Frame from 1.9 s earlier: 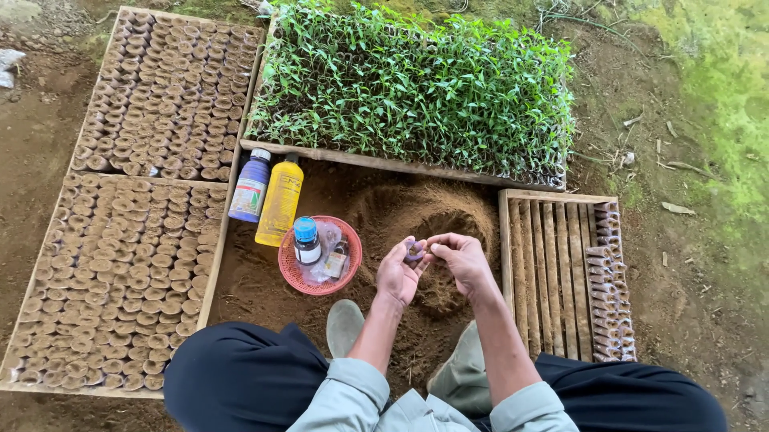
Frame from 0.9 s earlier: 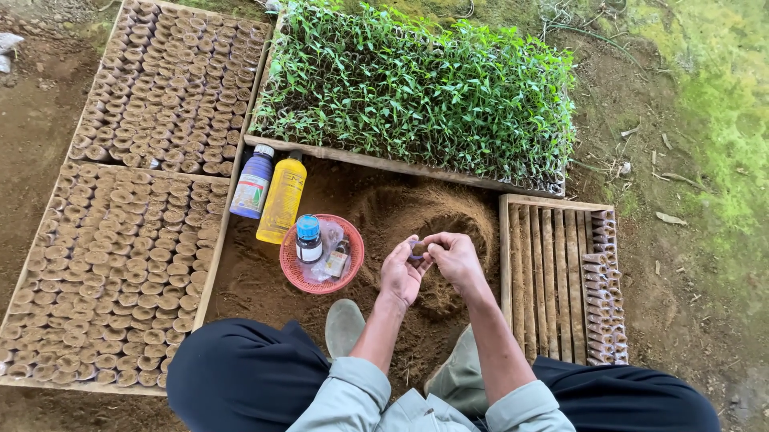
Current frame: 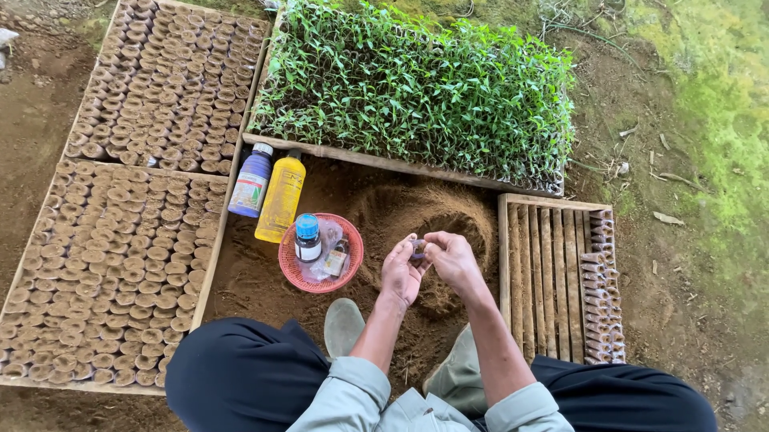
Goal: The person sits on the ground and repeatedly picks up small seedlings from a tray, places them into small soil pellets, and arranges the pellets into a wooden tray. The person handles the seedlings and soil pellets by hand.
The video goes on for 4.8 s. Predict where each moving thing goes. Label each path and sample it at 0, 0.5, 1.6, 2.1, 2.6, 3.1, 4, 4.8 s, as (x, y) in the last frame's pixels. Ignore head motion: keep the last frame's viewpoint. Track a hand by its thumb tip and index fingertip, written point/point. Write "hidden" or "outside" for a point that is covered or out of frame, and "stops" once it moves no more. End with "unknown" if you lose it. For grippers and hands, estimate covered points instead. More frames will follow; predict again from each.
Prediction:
right hand: (430, 250)/(421, 240) (424, 255)/(420, 244) (414, 250)/(419, 243) (442, 248)/(443, 248) (429, 247)/(431, 246) (428, 259)/(424, 252) (446, 253)/(428, 246) (429, 259)/(429, 256)

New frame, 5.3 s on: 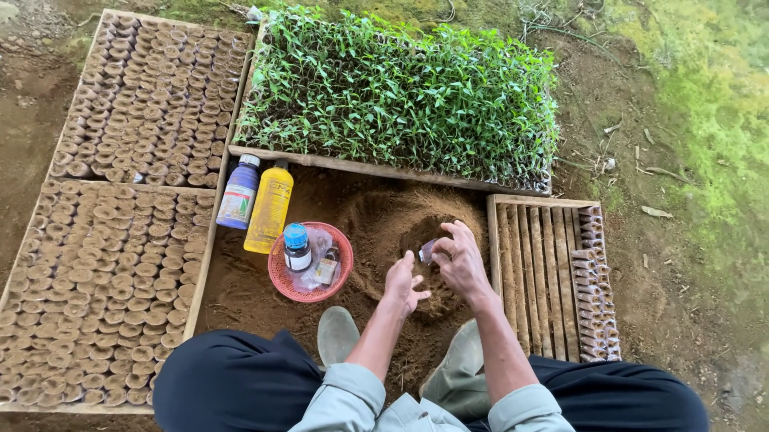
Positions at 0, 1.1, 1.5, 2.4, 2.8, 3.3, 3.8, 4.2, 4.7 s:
small plastic-wrapped soil pellet: (429, 251) (413, 252) (412, 248) (415, 247) (417, 246) (416, 246) (417, 245) (407, 244) (411, 239)
left hand: (409, 251)/(408, 258) (400, 241)/(411, 238) (397, 236)/(410, 231) (401, 235)/(410, 231) (406, 237)/(415, 232) (399, 235)/(411, 232) (401, 235)/(414, 230) (389, 239)/(406, 236) (396, 235)/(410, 229)
right hand: (434, 258)/(434, 254) (447, 245)/(445, 232) (415, 280)/(421, 268) (432, 244)/(426, 234) (435, 249)/(424, 238) (420, 254)/(417, 252) (428, 255)/(415, 239) (440, 246)/(442, 228) (408, 269)/(407, 260)

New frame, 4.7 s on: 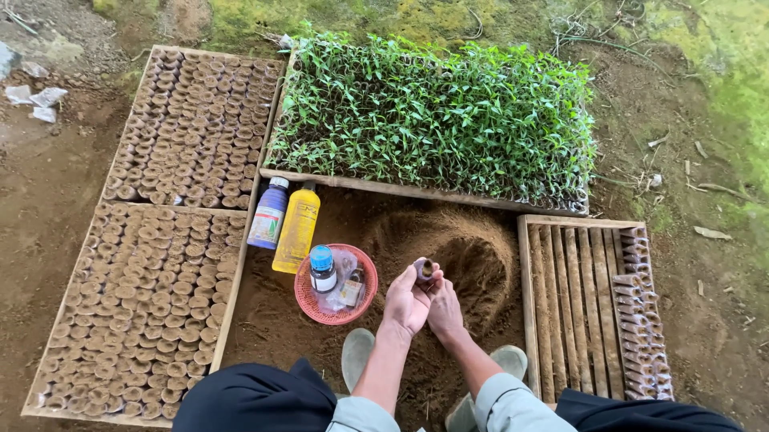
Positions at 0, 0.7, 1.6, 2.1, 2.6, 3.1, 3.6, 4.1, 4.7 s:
left hand: (409, 265)/(423, 260) (416, 265)/(426, 257) (418, 264)/(430, 257) (420, 264)/(433, 258) (404, 269)/(422, 266) (406, 268)/(418, 265) (414, 267)/(422, 263) (419, 269)/(427, 264) (425, 271)/(435, 265)
right hand: (425, 297)/(425, 288) (458, 270)/(453, 262) (449, 263)/(450, 253) (435, 267)/(440, 259) (436, 289)/(440, 279) (437, 293)/(435, 290) (445, 276)/(439, 266) (437, 276)/(427, 268) (438, 270)/(442, 263)

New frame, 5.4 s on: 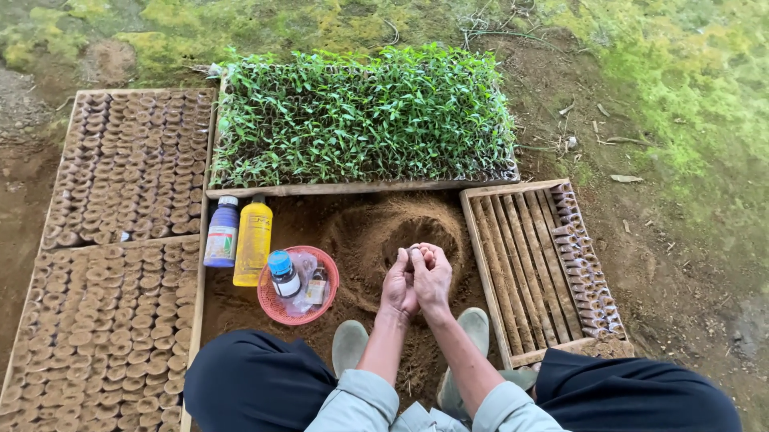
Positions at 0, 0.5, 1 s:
small plastic-wrapped soil pellet: (415, 253) (425, 255) (427, 263)
left hand: (400, 249)/(415, 248) (408, 249)/(427, 250) (412, 250)/(434, 256)
right hand: (411, 251)/(415, 244) (423, 248)/(426, 245) (453, 256)/(453, 253)

